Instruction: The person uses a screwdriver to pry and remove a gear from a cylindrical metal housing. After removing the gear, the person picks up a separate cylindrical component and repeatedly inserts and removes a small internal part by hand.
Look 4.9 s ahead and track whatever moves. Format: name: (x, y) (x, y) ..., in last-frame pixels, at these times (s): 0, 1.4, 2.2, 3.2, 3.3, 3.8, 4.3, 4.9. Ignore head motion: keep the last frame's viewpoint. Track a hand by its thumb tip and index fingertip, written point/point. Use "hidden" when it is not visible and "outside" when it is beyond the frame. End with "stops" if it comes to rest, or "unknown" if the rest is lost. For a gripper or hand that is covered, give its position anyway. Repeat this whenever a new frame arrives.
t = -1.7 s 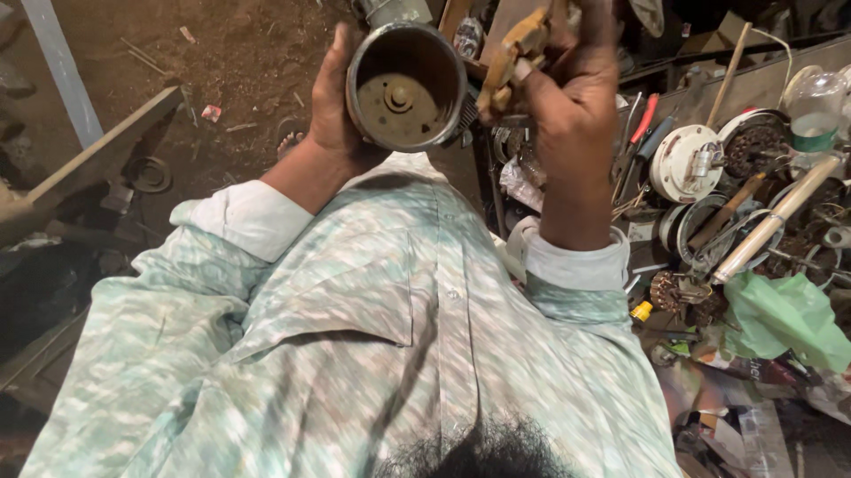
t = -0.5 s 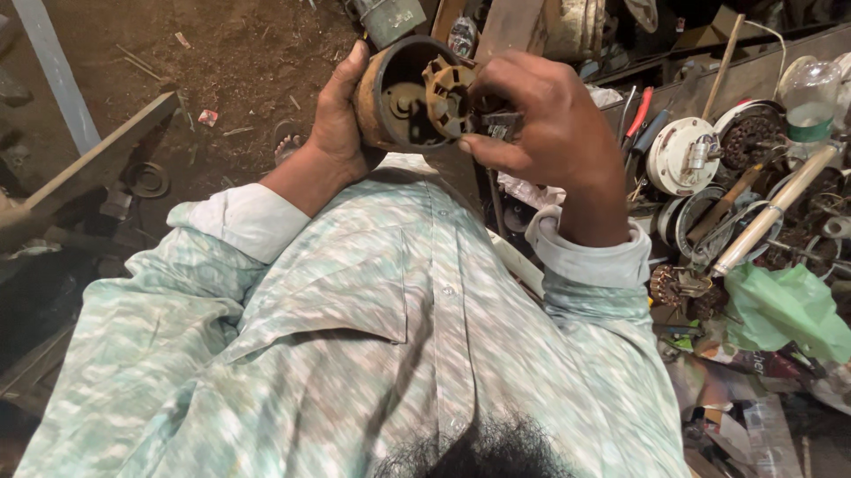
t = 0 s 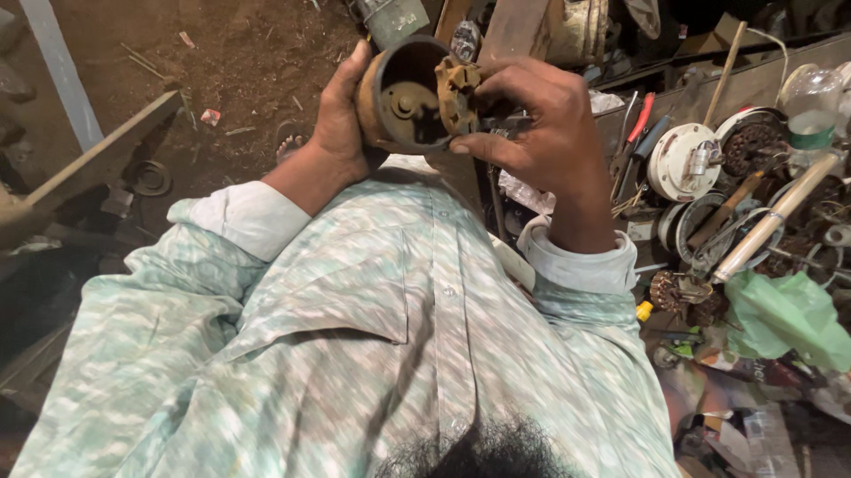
rusty cylindrical metal housing: (410, 94) (404, 103) (405, 111) (408, 113) (408, 112) (406, 114) (396, 112) (391, 112)
small round notched gear-like insert: (456, 96) (408, 105) (411, 119) (416, 123) (415, 120) (416, 122) (408, 116) (398, 123)
left hand: (354, 45)/(418, 50) (354, 51)/(417, 64) (354, 57)/(411, 60) (357, 63)/(416, 64) (357, 62)/(415, 63) (359, 63)/(411, 63) (346, 62)/(405, 69) (334, 59)/(396, 68)
right hand: (447, 150)/(480, 89) (409, 141)/(427, 114) (441, 134)/(444, 107) (425, 110)/(439, 99) (423, 110)/(435, 100) (422, 109)/(439, 93) (418, 103)/(442, 101) (408, 110)/(425, 93)

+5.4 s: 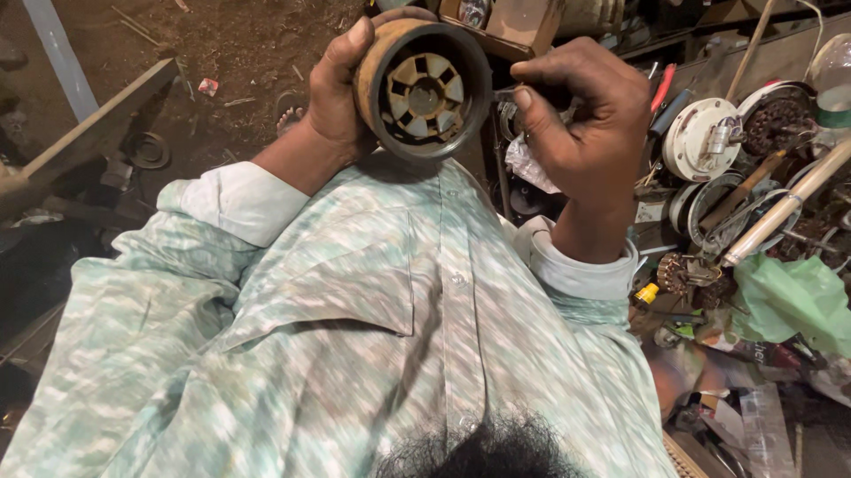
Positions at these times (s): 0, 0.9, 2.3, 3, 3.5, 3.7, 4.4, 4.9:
rusty cylindrical metal housing: (422, 89) (417, 61) (444, 31) (458, 49) (461, 39) (465, 40) (456, 44) (458, 42)
small round notched gear-like insert: (424, 97) (414, 68) (447, 39) (461, 62) (471, 48) (472, 49) (465, 40) (472, 42)
left hand: (355, 26)/(430, 22) outside/(434, 11) outside outside outside outside outside outside
right hand: (522, 93)/(523, 78) (501, 96)/(508, 74) (507, 76)/(520, 39) (492, 112)/(526, 61) (455, 76)/(510, 9) (462, 77)/(506, 8) (460, 81)/(495, 13) (475, 69)/(499, 12)

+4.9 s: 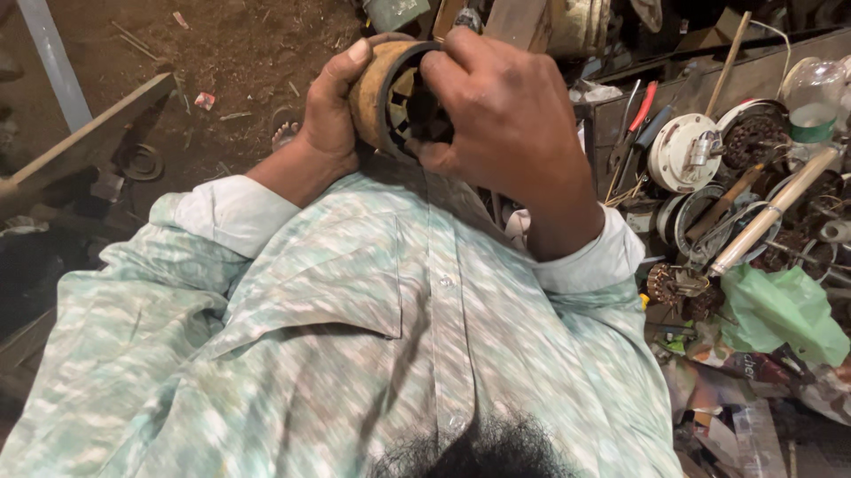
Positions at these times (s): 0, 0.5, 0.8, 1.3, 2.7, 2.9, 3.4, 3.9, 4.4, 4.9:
rusty cylindrical metal housing: (406, 101) (412, 75) (410, 59) (407, 67) (399, 77) (397, 86) (381, 87) (394, 91) (415, 115) (409, 107)
small round notched gear-like insert: (412, 109) (659, 6) (480, 53) (511, 51) (417, 80) (408, 84) (391, 89) (393, 96) (416, 119) (411, 106)
left hand: (357, 45)/(414, 39) (342, 21)/(407, 21) (348, 12)/(399, 12) (339, 19)/(394, 19) (339, 30)/(393, 19) (340, 34)/(395, 29) (320, 34)/(382, 39) (327, 31)/(393, 26) (353, 63)/(425, 56) (355, 53)/(423, 48)
right hand: (420, 134)/(438, 79) (697, 31)/outside (539, 21)/(480, 7) (559, 50)/(498, 16) (430, 120)/(445, 44) (417, 123)/(437, 59) (401, 128)/(421, 78) (472, 93)/(494, 38) (503, 109)/(515, 86) (404, 153)/(444, 63)

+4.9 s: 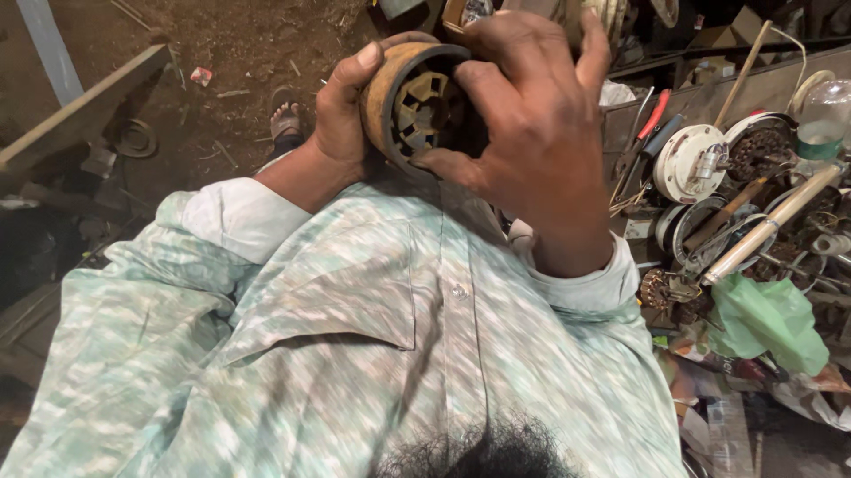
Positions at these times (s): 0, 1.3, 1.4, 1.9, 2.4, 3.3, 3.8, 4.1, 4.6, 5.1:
rusty cylindrical metal housing: (420, 109) (426, 104) (424, 103) (420, 102) (418, 111) (409, 115) (405, 115) (409, 115) (406, 132) (421, 146)
small round notched gear-like insert: (425, 114) (438, 107) (436, 107) (455, 109) (426, 116) (418, 128) (412, 128) (412, 119) (410, 138) (418, 149)
left hand: (367, 51)/(439, 46) (378, 50)/(439, 48) (377, 50)/(439, 48) (369, 49)/(438, 45) (369, 55)/(434, 45) (355, 66)/(420, 52) (348, 61)/(421, 56) (340, 56)/(411, 51) (329, 74)/(410, 64) (325, 41)/(417, 69)
right hand: (415, 162)/(463, 70) (443, 155)/(456, 84) (445, 149)/(458, 82) (453, 153)/(480, 64) (436, 156)/(451, 88) (432, 162)/(443, 99) (422, 173)/(445, 99) (496, 135)/(511, 83) (379, 226)/(479, 81) (405, 227)/(457, 78)

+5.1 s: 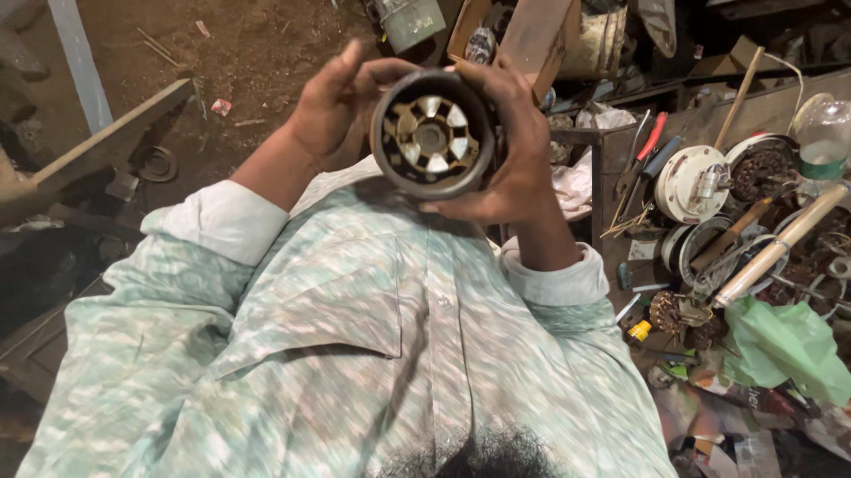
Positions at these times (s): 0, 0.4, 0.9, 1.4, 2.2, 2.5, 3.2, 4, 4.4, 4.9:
rusty cylindrical metal housing: (433, 134) (412, 140) (401, 115) (425, 141) (408, 104) (412, 98) (416, 114) (417, 111) (424, 114) (425, 117)
small round notched gear-like insert: (431, 137) (408, 142) (397, 119) (421, 144) (421, 98) (422, 89) (459, 105) (437, 101) (454, 99) (432, 110)
left hand: (352, 46)/(429, 71) (370, 63)/(440, 84) (310, 78)/(379, 73) (357, 47)/(443, 97) (341, 73)/(415, 60) (346, 66)/(419, 62) (353, 65)/(437, 71) (360, 70)/(434, 64) (370, 72)/(436, 73) (371, 73)/(438, 73)
right hand: (419, 204)/(463, 70) (423, 211)/(431, 67) (370, 208)/(459, 77) (425, 207)/(441, 67) (410, 144)/(439, 65) (418, 122)/(451, 77) (471, 150)/(472, 63) (432, 128)/(454, 115) (462, 135)/(466, 112) (431, 157)/(458, 123)

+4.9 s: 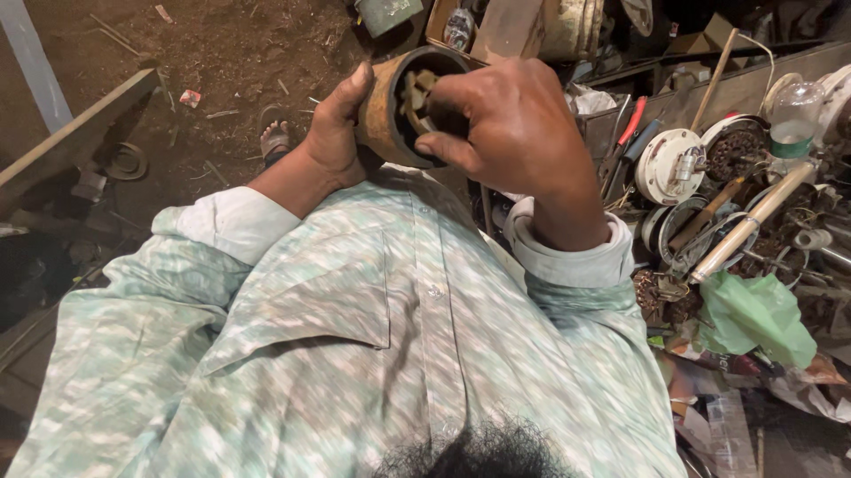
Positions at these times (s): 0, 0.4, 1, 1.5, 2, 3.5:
small round notched gear-like insert: (422, 101) (421, 100) (438, 125) (443, 122) (475, 109) (427, 100)
left hand: (361, 66)/(425, 63) (355, 64)/(418, 62) (358, 89)/(402, 66) (369, 95)/(409, 73) (368, 83)/(407, 60) (346, 86)/(419, 31)
right hand: (422, 147)/(446, 114) (413, 145)/(434, 117) (501, 110)/(513, 90) (455, 153)/(469, 123) (478, 158)/(491, 128) (396, 161)/(471, 35)

